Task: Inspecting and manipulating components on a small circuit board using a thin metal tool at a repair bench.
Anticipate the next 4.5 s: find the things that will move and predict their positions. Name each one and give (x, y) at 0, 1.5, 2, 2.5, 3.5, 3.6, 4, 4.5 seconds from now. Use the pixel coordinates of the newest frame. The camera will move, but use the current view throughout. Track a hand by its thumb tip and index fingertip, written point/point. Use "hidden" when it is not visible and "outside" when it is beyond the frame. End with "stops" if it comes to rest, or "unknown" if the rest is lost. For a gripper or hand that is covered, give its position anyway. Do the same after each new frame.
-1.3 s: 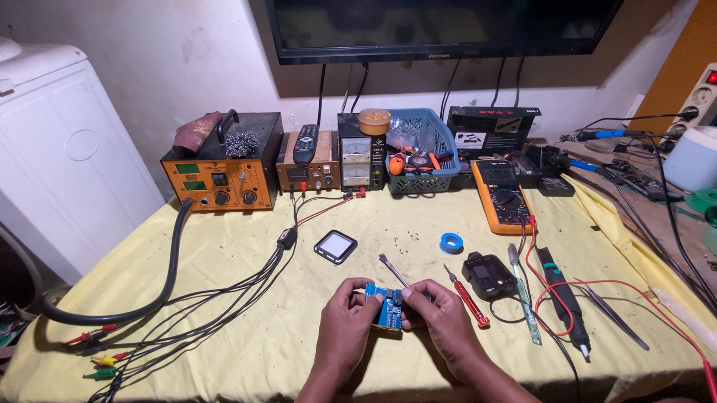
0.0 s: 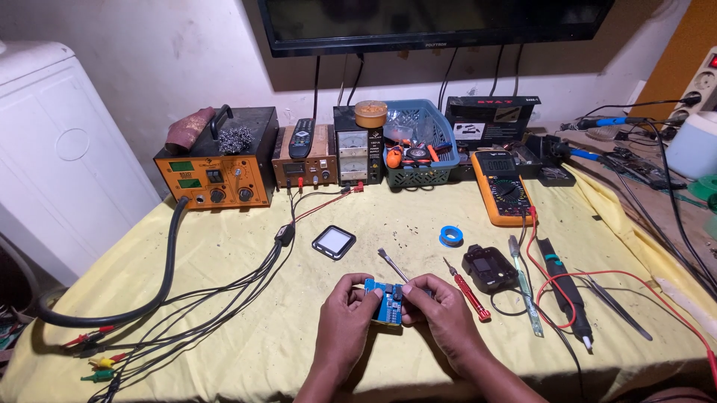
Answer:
right hand: (402, 286)/(403, 297) (404, 288)/(403, 297) (405, 287)/(405, 296) (409, 288)/(406, 289) (430, 270)/(408, 285) (436, 267)/(409, 282) (440, 266)/(411, 282) (421, 280)/(414, 290)

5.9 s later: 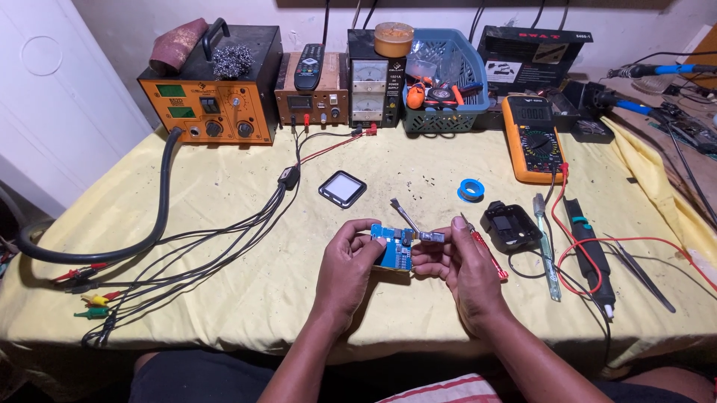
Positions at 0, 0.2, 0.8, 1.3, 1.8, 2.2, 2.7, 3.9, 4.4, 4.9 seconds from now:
small blue circuit board with white LED panel: (392, 249) (391, 248) (372, 231) (359, 241) (348, 248) (357, 247) (357, 247) (362, 251) (370, 256) (374, 257)
thin metal pry tool: (411, 224) (410, 223) (419, 232) (433, 233) stops
left hand: (384, 239)/(381, 224) (380, 239)/(381, 225) (357, 235)/(356, 209) (345, 224)/(365, 223) (326, 234)/(358, 224) (339, 232)/(363, 222) (339, 233)/(364, 224) (349, 234)/(364, 224) (362, 242)/(367, 223) (369, 249)/(370, 223)
right hand: (462, 218)/(425, 237) (458, 218)/(425, 235) (438, 233)/(421, 227) (469, 220)/(465, 205) (407, 264)/(396, 264) stops

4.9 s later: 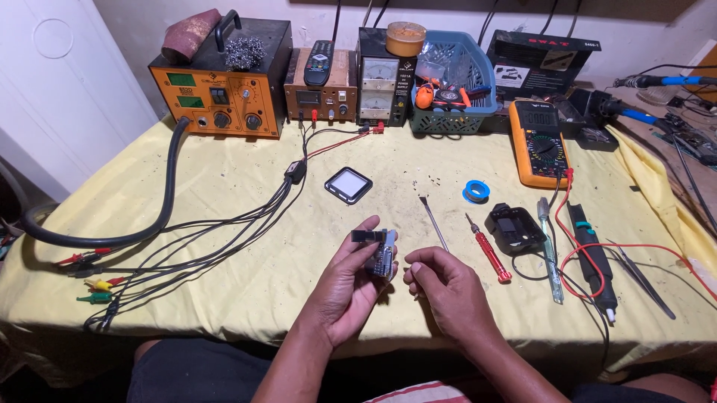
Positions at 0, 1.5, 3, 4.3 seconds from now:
small blue circuit board with white LED panel: (381, 253) (354, 244) (397, 249) (377, 239)
left hand: (377, 245)/(378, 219) (335, 228)/(373, 218) (380, 241)/(399, 224) (351, 230)/(383, 231)
right hand: (415, 265)/(404, 266) (414, 266)/(404, 266) (395, 279)/(405, 224) (412, 273)/(401, 260)

